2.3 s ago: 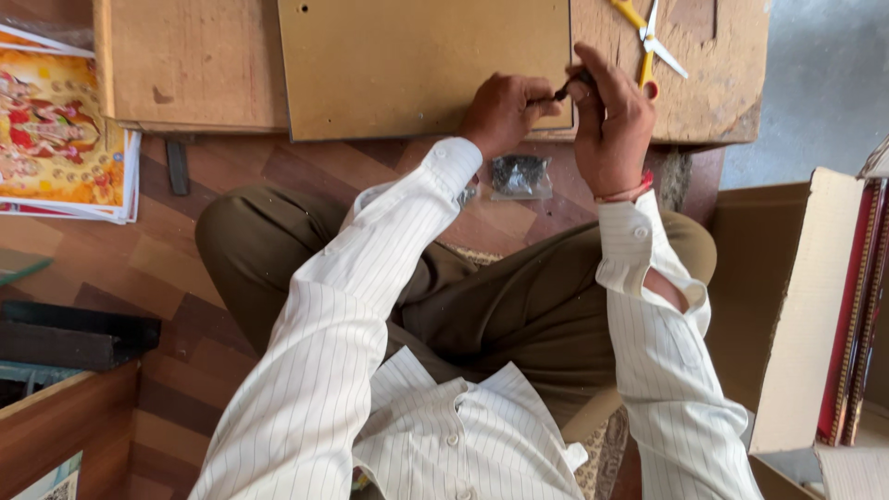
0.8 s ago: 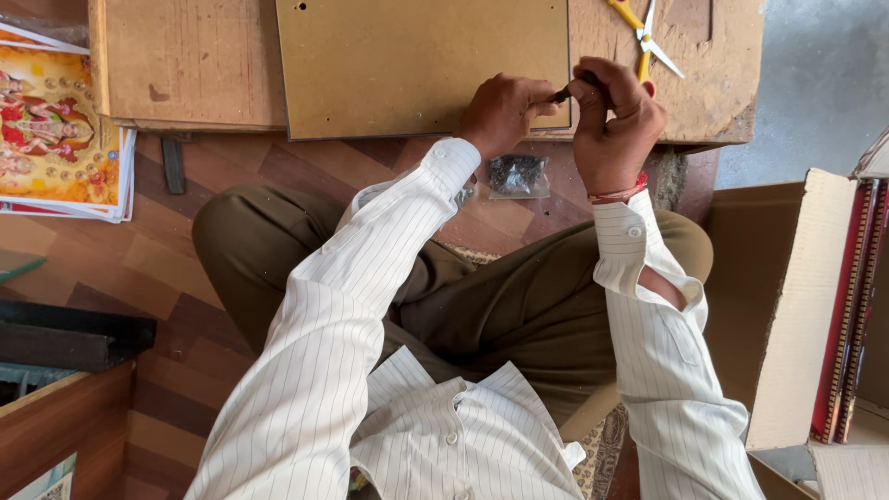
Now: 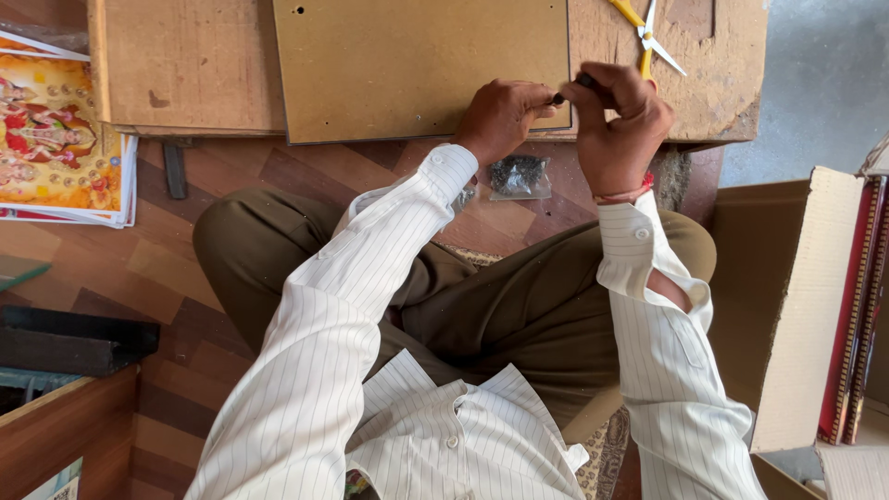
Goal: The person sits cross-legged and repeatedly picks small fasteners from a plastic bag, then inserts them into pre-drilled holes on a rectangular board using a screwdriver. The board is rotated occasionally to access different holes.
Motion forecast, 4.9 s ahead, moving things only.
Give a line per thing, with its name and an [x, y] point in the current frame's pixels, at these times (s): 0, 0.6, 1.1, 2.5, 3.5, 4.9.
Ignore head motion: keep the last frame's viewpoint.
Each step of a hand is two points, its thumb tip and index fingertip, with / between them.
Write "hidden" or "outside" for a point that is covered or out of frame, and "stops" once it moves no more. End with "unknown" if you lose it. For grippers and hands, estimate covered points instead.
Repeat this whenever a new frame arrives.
rectangular tan board: [424, 65] [425, 66] [425, 69] [423, 71] [422, 64] [423, 34]
black-handled screwdriver: [567, 92] [565, 89] [565, 89] [566, 90] [570, 90] [670, 86]
left hand: [553, 108]/[551, 105] [554, 107]/[552, 101] [555, 107]/[551, 104] [551, 106]/[548, 101] [554, 105]/[549, 100] [451, 71]/[450, 44]
right hand: [572, 83]/[585, 72] [573, 77]/[581, 52] [575, 79]/[577, 54] [574, 78]/[580, 55] [582, 78]/[586, 58] [707, 55]/[698, 64]

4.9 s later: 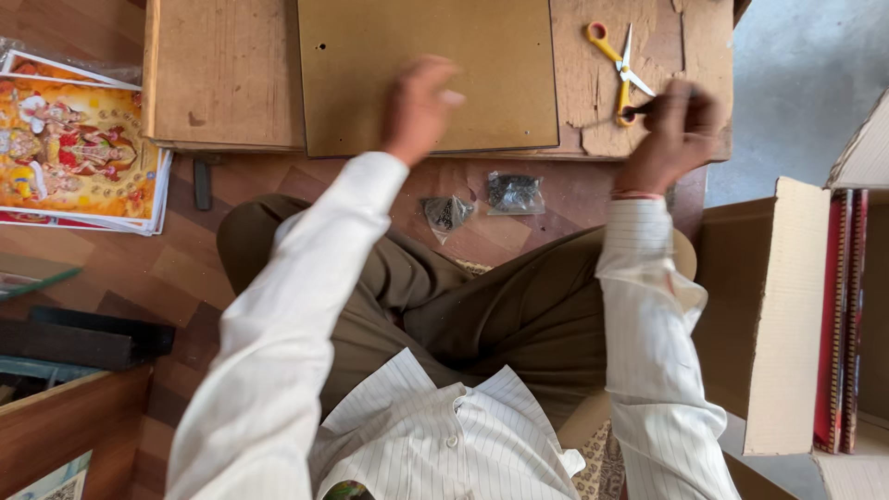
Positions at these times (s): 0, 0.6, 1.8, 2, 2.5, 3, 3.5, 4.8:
rectangular tan board: [428, 67] [467, 72] [518, 68] [517, 69] [514, 63] [510, 54] stops
black-handled screwdriver: [645, 108] [541, 146] [453, 221] [457, 216] [483, 142] [467, 110] stops
left hand: [452, 99]/[451, 75] [374, 110]/[350, 85] [416, 96]/[398, 69] [420, 111]/[392, 74] [423, 120]/[400, 84] [423, 113]/[402, 82] stops
right hand: [673, 81]/[667, 90] [518, 153]/[523, 149] [457, 226]/[455, 222] [453, 220]/[454, 212] [463, 150]/[455, 142] [447, 122]/[443, 118] [446, 117]/[443, 113] [448, 113]/[446, 111]

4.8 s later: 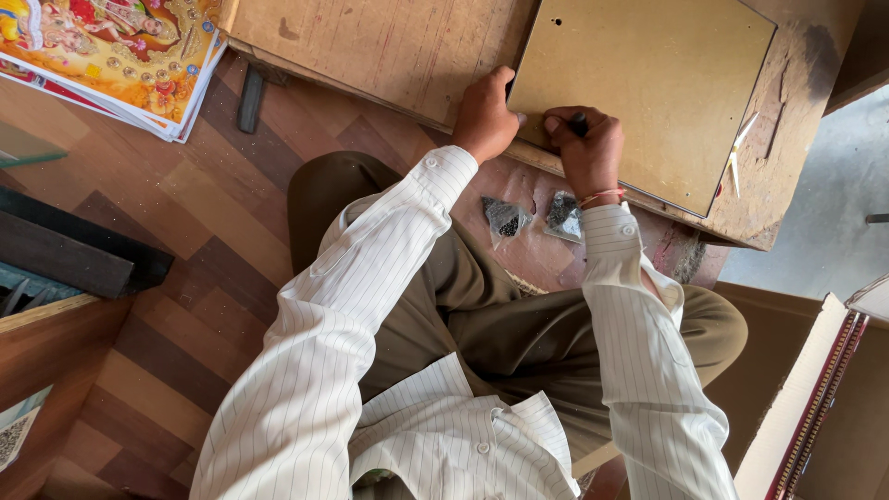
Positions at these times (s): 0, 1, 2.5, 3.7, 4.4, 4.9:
rectangular tan board: [640, 87] [641, 94] [631, 112] [641, 106] stops
black-handled screwdriver: [578, 125] [568, 117] [626, 165] [573, 112] [586, 99] [580, 101]
left hand: [524, 109]/[517, 72] [517, 104]/[514, 66] [521, 118]/[521, 116] [527, 121]/[530, 122] [556, 115]/[562, 108] [554, 116]/[559, 107]
right hand: [551, 121]/[549, 118] [539, 122]/[548, 121] [610, 154]/[613, 139] [582, 92]/[598, 58] [576, 92]/[605, 54] [589, 93]/[603, 65]

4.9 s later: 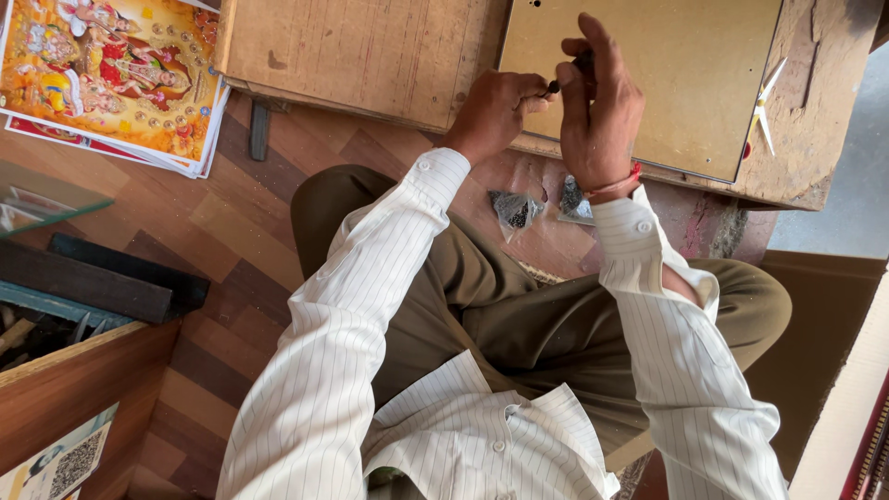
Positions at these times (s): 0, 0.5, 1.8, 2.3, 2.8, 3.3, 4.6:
right hand: [568, 70]/[577, 40] [569, 69]/[577, 45] [563, 49]/[571, 35] [556, 61]/[569, 57] [561, 57]/[569, 46] [567, 60]/[576, 50] [553, 74]/[549, 41]

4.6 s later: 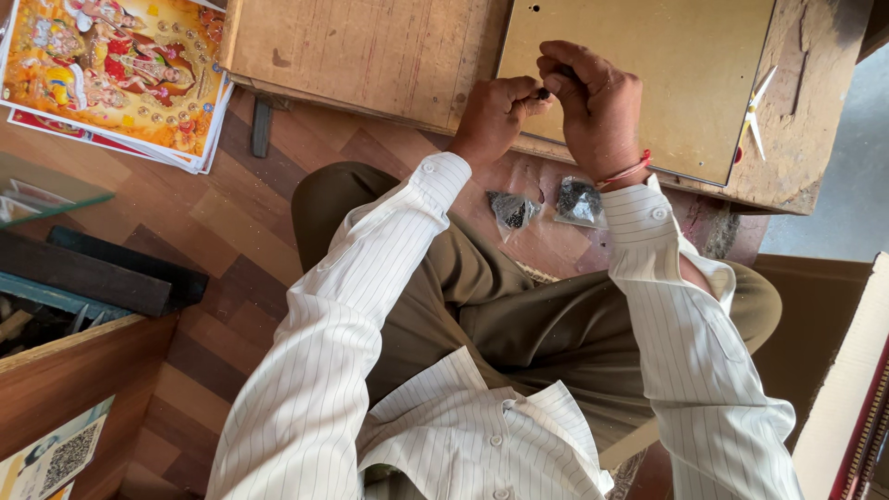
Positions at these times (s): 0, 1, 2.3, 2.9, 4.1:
rectangular tan board: [635, 76] [634, 73] [621, 100] [614, 55] [601, 73]
black-handled screwdriver: [547, 90] [550, 88] [635, 201] [680, 149] [646, 141]
left hand: [547, 101]/[541, 97] [545, 103]/[544, 97] [510, 200]/[493, 180] [614, 183]/[616, 185] [497, 221]/[500, 218]
right hand: [552, 76]/[548, 44] [558, 73]/[562, 60] [622, 180]/[622, 185] [655, 148]/[676, 134] [623, 123]/[634, 115]

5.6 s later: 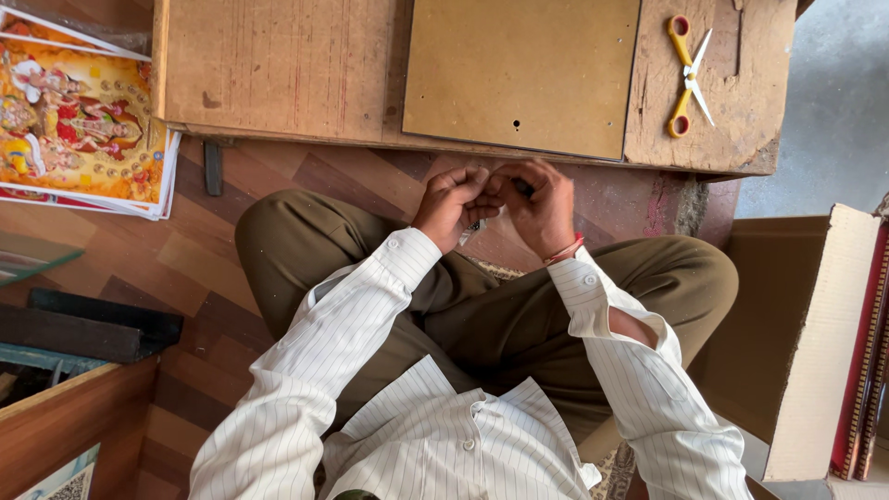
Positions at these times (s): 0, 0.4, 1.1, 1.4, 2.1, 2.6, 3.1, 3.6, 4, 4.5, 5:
black-handled screwdriver: [524, 187] [544, 136] [575, 132] [611, 128] [597, 135] [589, 120] [588, 119] [536, 103] [537, 100] [541, 100] [551, 99]
left hand: [481, 171]/[490, 181] [491, 124]/[505, 117] [514, 120]/[506, 121] [514, 125]/[508, 126] [509, 122]/[504, 125] [510, 123]/[505, 124] [512, 118]/[507, 120] [525, 123]/[523, 112] [525, 121]/[522, 112] [527, 120]/[525, 110] [519, 124]/[523, 116]
right hand: [503, 181]/[502, 174] [531, 131]/[526, 129] [554, 128]/[548, 119] [584, 111]/[583, 108] [617, 93]/[641, 61] [600, 84]/[615, 52] [583, 111]/[616, 55] [531, 100]/[540, 46] [540, 94]/[542, 56] [539, 97]/[544, 61] [544, 104]/[559, 76]

